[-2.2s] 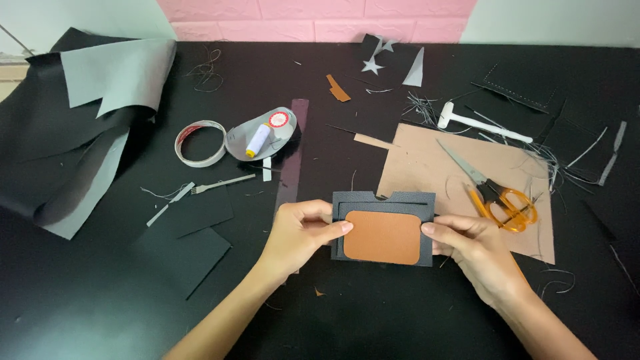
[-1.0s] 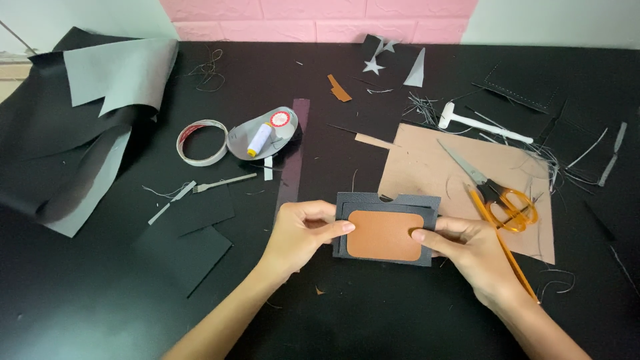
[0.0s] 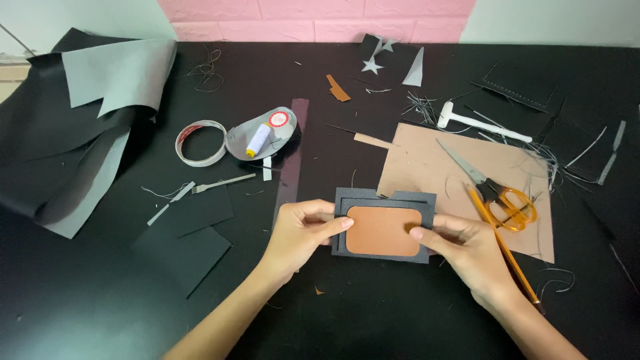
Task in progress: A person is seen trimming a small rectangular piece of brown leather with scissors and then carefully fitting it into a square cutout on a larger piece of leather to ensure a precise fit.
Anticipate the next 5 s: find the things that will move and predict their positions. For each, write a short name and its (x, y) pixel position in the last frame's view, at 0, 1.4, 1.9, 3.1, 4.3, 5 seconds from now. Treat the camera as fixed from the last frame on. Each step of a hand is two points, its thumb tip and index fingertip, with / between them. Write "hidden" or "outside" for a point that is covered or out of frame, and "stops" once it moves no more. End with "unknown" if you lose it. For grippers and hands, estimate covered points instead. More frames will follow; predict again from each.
left hand: (351, 222)/(342, 226) (355, 229)/(353, 216) (356, 231)/(354, 214) (354, 228)/(351, 218) (353, 222)/(330, 236) (353, 220)/(332, 235)
right hand: (413, 233)/(448, 252) (422, 229)/(431, 187) (420, 234)/(425, 192) (415, 239)/(418, 200) (424, 230)/(417, 225) (427, 225)/(426, 237)

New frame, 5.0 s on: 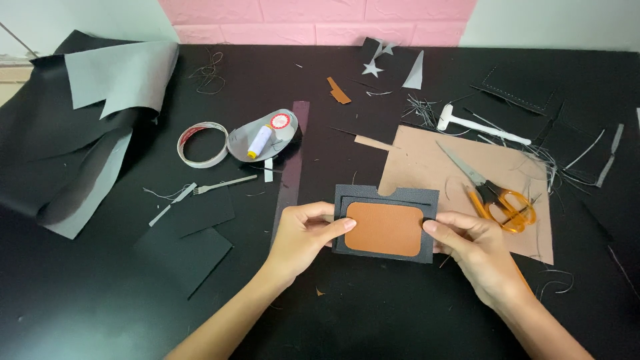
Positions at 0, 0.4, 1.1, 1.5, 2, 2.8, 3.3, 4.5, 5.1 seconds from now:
right hand: (427, 227)/(426, 238) (429, 226)/(446, 192) (406, 266)/(415, 204) (410, 262)/(416, 201) (412, 252)/(417, 202) (427, 232)/(432, 199) (425, 232)/(419, 230) (422, 233)/(421, 241) (423, 232)/(426, 244)

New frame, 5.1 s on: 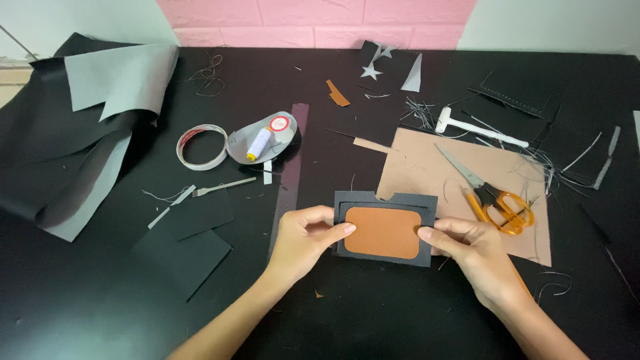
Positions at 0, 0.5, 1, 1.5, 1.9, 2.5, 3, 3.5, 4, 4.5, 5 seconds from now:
small rounded brown leather rectangle: (382, 233) (384, 233) (386, 230) (385, 229) (385, 229) (386, 230) (389, 227) (379, 223) (346, 212) (373, 250) (371, 252)
small black leather rectangle: (383, 231) (385, 232) (386, 229) (385, 228) (385, 228) (387, 229) (389, 226) (379, 222) (346, 209) (373, 247) (371, 249)
notched black leather panel: (384, 228) (385, 228) (387, 224) (385, 224) (385, 224) (387, 225) (389, 222) (378, 218) (345, 207) (373, 244) (370, 247)
left hand: (352, 227)/(325, 241) (354, 229)/(337, 239) (351, 225)/(340, 230) (350, 224)/(344, 222) (352, 227)/(337, 234) (351, 224)/(339, 229) (341, 214)/(348, 208) (346, 222)/(321, 235) (319, 211)/(309, 213) (343, 247)/(320, 257) (344, 282)/(332, 219)
right hand: (421, 233)/(424, 245) (421, 231)/(437, 249) (422, 230)/(429, 245) (423, 230)/(431, 247) (424, 230)/(418, 227) (421, 229)/(432, 247) (424, 226)/(444, 250) (435, 220)/(426, 203) (465, 205)/(456, 196) (448, 214)/(444, 203) (400, 284)/(403, 220)

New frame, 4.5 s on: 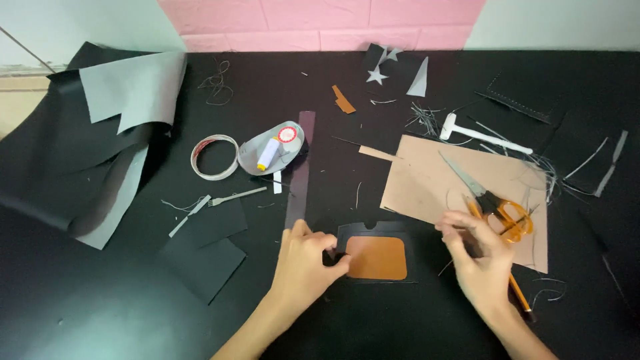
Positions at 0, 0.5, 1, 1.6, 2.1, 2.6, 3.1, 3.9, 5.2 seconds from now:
small rounded brown leather rectangle: (376, 258) (374, 262) (371, 264) (380, 266) (375, 262) (372, 263) (341, 249) (293, 218) (401, 254)
small black leather rectangle: (376, 256) (374, 260) (370, 262) (378, 262) (374, 260) (371, 262) (341, 250) (297, 223) (406, 288)
notched black leather panel: (376, 252) (373, 256) (373, 256) (373, 256) (373, 256) (373, 256) (338, 249) (278, 219) (285, 215)
large brown leather sheet: (466, 198) (466, 198) (466, 198) (466, 198) (466, 198) (466, 198) (466, 182) (552, 117) (356, 243)
orange-handled scissors: (488, 201) (488, 201) (488, 201) (489, 201) (550, 188) stops
orange pencil: (511, 279) (511, 279) (511, 279) (478, 218) (534, 189) (579, 266) stops
left hand: (348, 256)/(327, 265) (349, 289)/(338, 233) (347, 291)/(343, 235) (368, 276)/(352, 252) (362, 273)/(349, 259) (361, 274)/(349, 260) (326, 260)/(314, 255) (280, 230)/(270, 225) (398, 276)/(379, 247)
right hand: (447, 228)/(443, 218) (401, 291)/(404, 232) (399, 294)/(406, 228) (468, 224)/(490, 190) (537, 194)/(554, 176) (493, 234)/(510, 192) (469, 223)/(452, 196) (585, 51)/(573, 57) (417, 263)/(425, 248)

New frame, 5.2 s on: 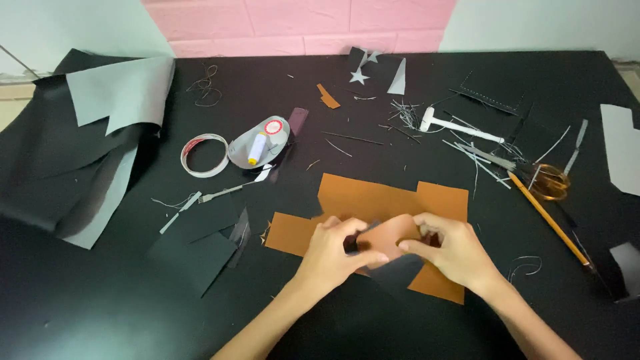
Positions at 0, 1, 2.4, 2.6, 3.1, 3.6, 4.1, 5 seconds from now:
small rounded brown leather rectangle: (388, 238) (428, 220) (413, 228) (415, 228) (403, 244) (391, 254) stops
small black leather rectangle: (394, 267) (405, 255) (393, 257) (392, 258) (394, 258) (394, 258) (394, 251) (391, 251)
left hand: (385, 256)/(367, 231) (399, 310)/(401, 271) (374, 276)/(386, 273) (372, 278)/(386, 274) (383, 275)/(375, 270) (371, 283)/(365, 249) (372, 277)/(366, 244) (367, 272)/(364, 242)
right hand: (404, 246)/(411, 232) (439, 231)/(447, 203) (426, 239)/(432, 210) (426, 239)/(433, 210) (415, 259)/(421, 226) (409, 300)/(407, 228) (409, 281)/(409, 223) (412, 284)/(404, 250)

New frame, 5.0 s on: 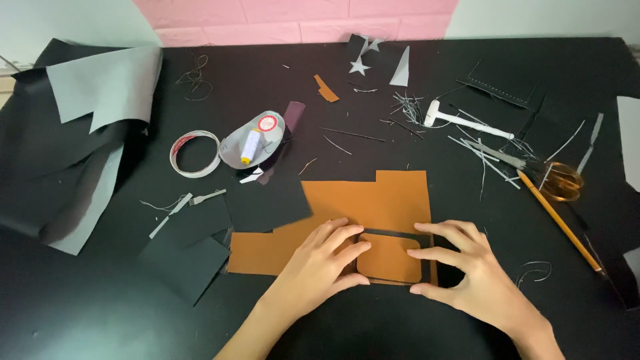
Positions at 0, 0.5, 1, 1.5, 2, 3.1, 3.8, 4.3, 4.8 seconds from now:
left hand: (366, 281)/(364, 249) (367, 281)/(366, 249) (370, 282)/(369, 248) (369, 282)/(367, 249) (369, 282)/(367, 248) (365, 283)/(360, 261) (367, 282)/(361, 256) stops
right hand: (414, 292)/(406, 257) (416, 289)/(411, 254) (417, 288)/(413, 251) (417, 289)/(411, 255) (417, 289)/(412, 252) (424, 283)/(416, 255) (425, 283)/(419, 253) (425, 284)/(419, 253) (437, 273)/(422, 257)

